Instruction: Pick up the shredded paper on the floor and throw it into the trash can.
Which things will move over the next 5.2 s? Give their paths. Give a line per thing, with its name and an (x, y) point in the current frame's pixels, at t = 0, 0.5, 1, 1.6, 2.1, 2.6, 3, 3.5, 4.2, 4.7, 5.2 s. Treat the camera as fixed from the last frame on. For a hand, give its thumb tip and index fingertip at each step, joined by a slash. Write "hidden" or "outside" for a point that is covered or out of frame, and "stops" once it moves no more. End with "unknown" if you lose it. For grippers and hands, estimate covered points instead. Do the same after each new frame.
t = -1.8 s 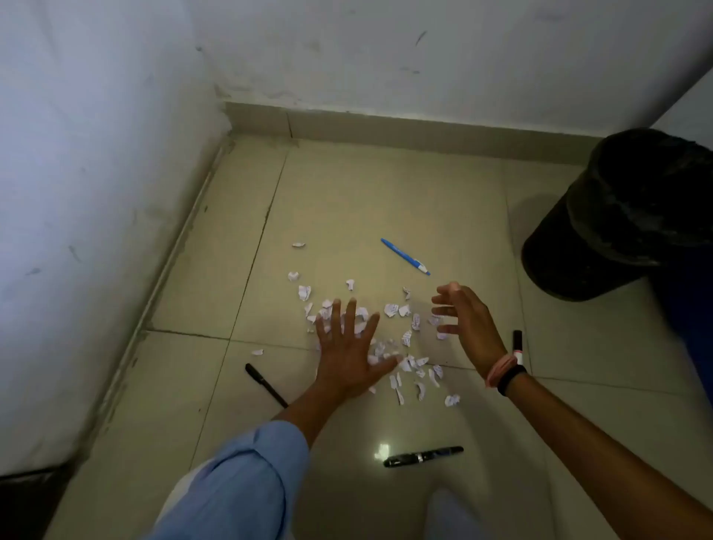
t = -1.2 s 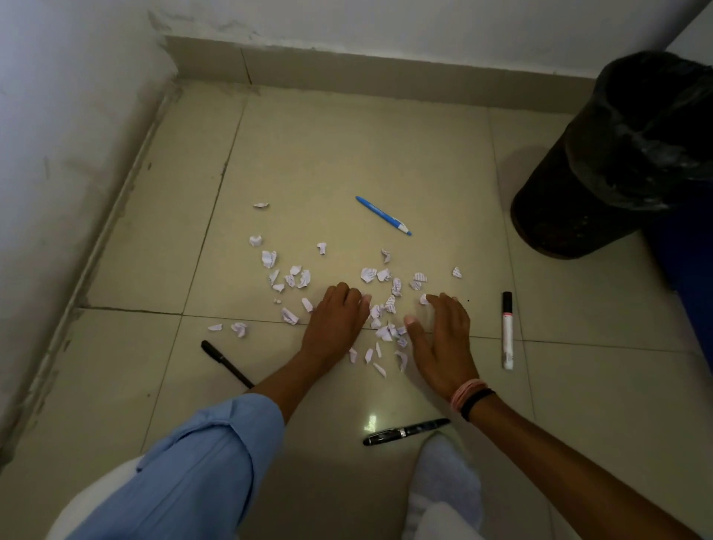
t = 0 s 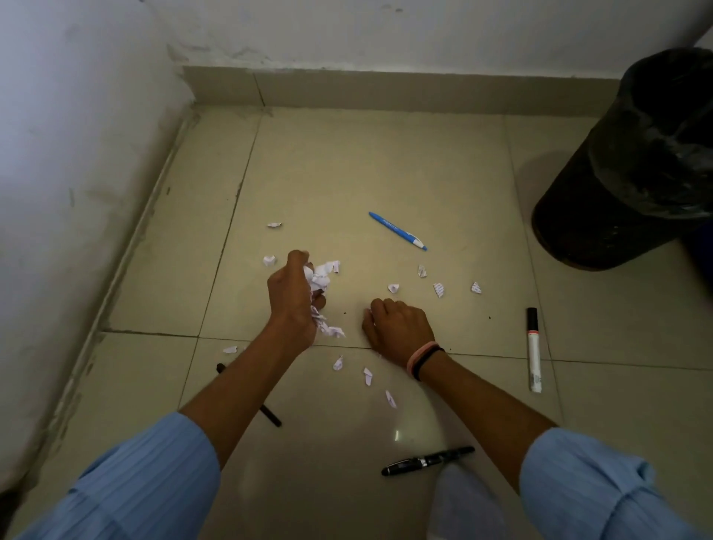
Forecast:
handful of white paper scraps: (317, 281) (389, 289) outside hidden hidden hidden hidden hidden hidden hidden hidden
handful of white paper scraps: (411, 303) (459, 296) outside hidden hidden hidden hidden hidden hidden hidden hidden
handful of white paper scraps: hidden hidden hidden hidden hidden hidden (349, 283) (263, 295) (231, 300) (219, 304) (234, 296)
handful of white paper scraps: (305, 298) (305, 298) (305, 298) (305, 298) (305, 298) (305, 298) (305, 298) (305, 298) (307, 297) (319, 290) (332, 282)
left hand: (310, 258)/(308, 274) (390, 263)/(385, 278) (703, 15)/outside outside (520, 140)/(516, 179) (420, 285)/(424, 284) (350, 276)/(359, 273) (265, 267)/(263, 282) (232, 274)/(233, 287) (216, 275)/(222, 290) (269, 318)/(227, 327)
right hand: (371, 315)/(381, 325) (460, 268)/(473, 288) outside outside (583, 205)/(581, 212) (478, 296)/(474, 293) (422, 296)/(408, 292) (337, 373)/(358, 309) (305, 305)/(328, 265) (279, 321)/(293, 310) (334, 258)/(339, 291)

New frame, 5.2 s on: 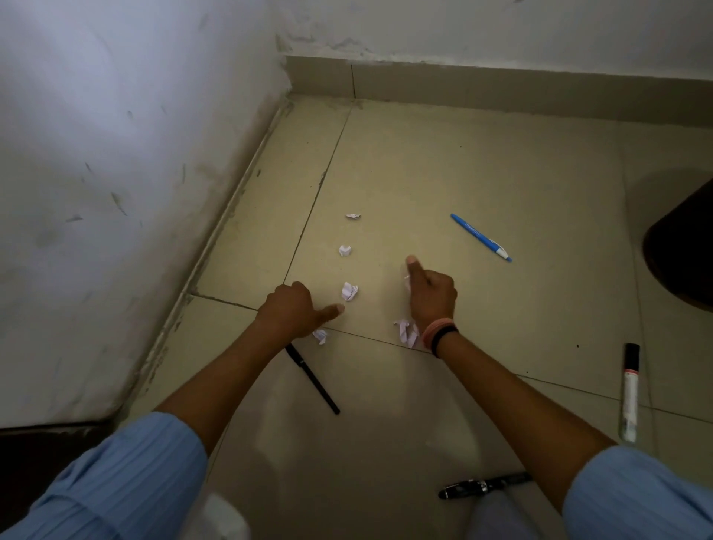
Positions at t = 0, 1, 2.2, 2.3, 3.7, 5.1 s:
handful of white paper scraps: (313, 280) (342, 271) (386, 278) (384, 278) (364, 291) (309, 296)
handful of white paper scraps: (408, 281) (446, 289) (482, 301) (483, 303) (443, 291) (349, 216)
left hand: (339, 306)/(299, 309) (341, 266)/(346, 265) (390, 254)/(398, 268) (390, 248)/(395, 273) (378, 261)/(375, 290) (310, 268)/(322, 277)
right hand: (414, 256)/(414, 290) (444, 260)/(444, 277) (477, 274)/(477, 283) (478, 276)/(479, 284) (436, 251)/(429, 268) (350, 217)/(357, 220)

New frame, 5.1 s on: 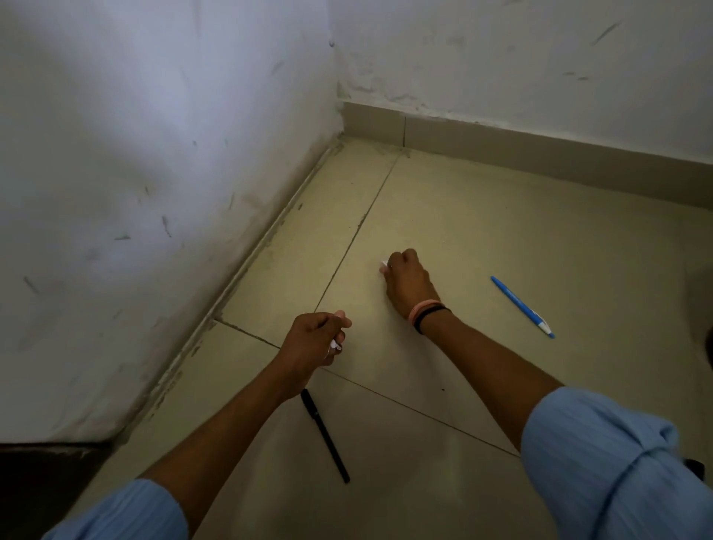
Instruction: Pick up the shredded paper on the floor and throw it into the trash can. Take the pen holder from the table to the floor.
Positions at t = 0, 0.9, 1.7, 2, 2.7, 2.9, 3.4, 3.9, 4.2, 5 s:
handful of white paper scraps: (334, 345) (411, 335) outside outside hidden hidden hidden hidden hidden hidden
handful of white paper scraps: (384, 264) (507, 339) outside outside hidden hidden hidden hidden hidden hidden
left hand: (339, 315)/(351, 327) (417, 305)/(417, 327) outside outside outside outside unknown
right hand: (386, 267)/(392, 269) (499, 317)/(500, 325) outside outside outside outside unknown

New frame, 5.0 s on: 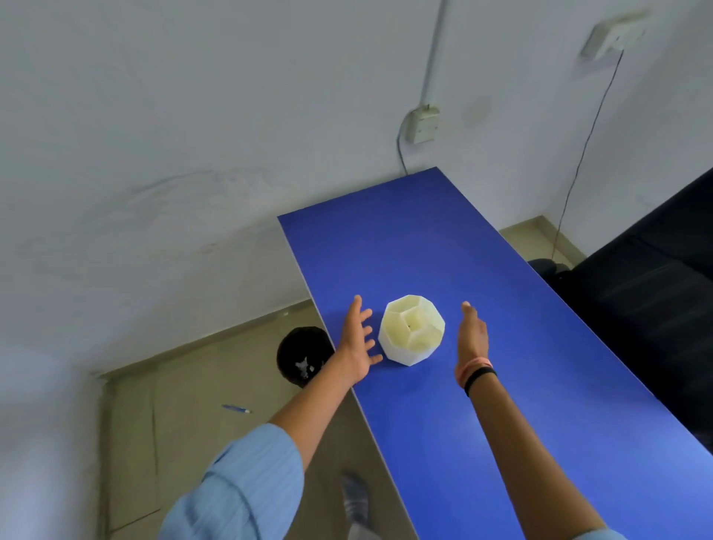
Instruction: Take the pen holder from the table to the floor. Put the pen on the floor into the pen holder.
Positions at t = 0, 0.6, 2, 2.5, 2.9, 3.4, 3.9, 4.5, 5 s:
cream octagonal pen holder: (411, 330) (365, 341) (194, 464) (229, 452) (235, 452) stops
thin black pen: (181, 524) (181, 524) (181, 524) (181, 524) (181, 524) (181, 524) (191, 528) (211, 470) (218, 468)
white marker with black cap: (297, 439) (297, 439) (297, 439) (297, 439) (297, 439) (294, 432) (284, 439) (239, 439) (243, 439)
left hand: (365, 298)/(378, 312) (317, 325)/(341, 337) (158, 466)/(181, 469) (203, 453)/(215, 454) (211, 453)/(224, 456) (187, 497)/(168, 495) (187, 511)/(182, 508) (207, 459)/(202, 453) (215, 459)/(210, 456)
right hand: (464, 307)/(458, 318) (388, 315)/(379, 325) (195, 445)/(199, 445) (231, 438)/(232, 438) (242, 438)/(241, 438) (286, 435)/(295, 426) (280, 435)/(284, 420) (240, 439)/(245, 433) (246, 441)/(249, 435)

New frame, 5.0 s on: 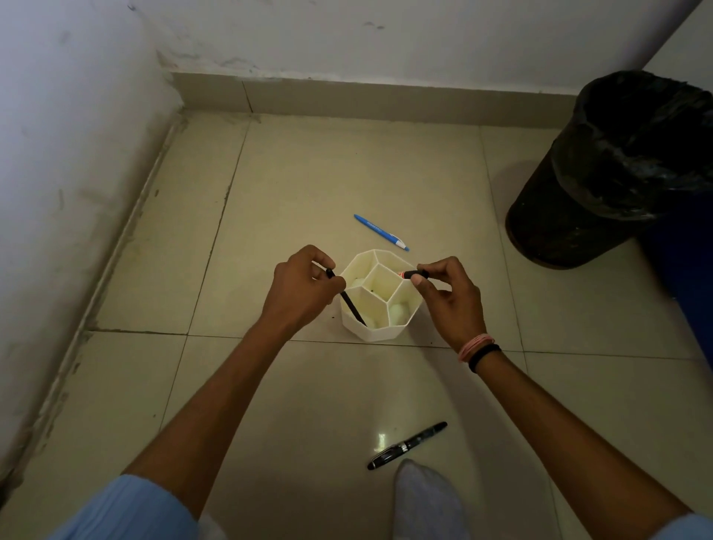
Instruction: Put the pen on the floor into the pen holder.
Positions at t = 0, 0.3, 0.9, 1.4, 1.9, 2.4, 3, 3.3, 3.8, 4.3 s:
thin black pen: (346, 298) (354, 303) (361, 314) (362, 307) stops
thick glossy black pen: (407, 445) (407, 445) (407, 445) (392, 431) (402, 311) stops
blue and white pen: (381, 232) (381, 232) (381, 232) (381, 232) (381, 232) (381, 232) (381, 232) (376, 234) (364, 245) (362, 259)
left hand: (340, 280)/(329, 268) (338, 289)/(334, 286) (352, 304)/(344, 292) (331, 257)/(330, 263) (323, 255)/(325, 260) (313, 258)/(317, 260) (293, 262)/(299, 261) (291, 260)/(297, 259) (303, 260)/(310, 259) (314, 249)/(319, 261)
right hand: (417, 278)/(425, 270) (430, 290)/(441, 273) (407, 420)/(407, 404) (405, 427)/(395, 415) (412, 315)/(400, 300) (411, 304)/(399, 297) (401, 243)/(410, 238) (403, 243)/(403, 245) (386, 206)/(379, 214) (381, 227)/(378, 226)

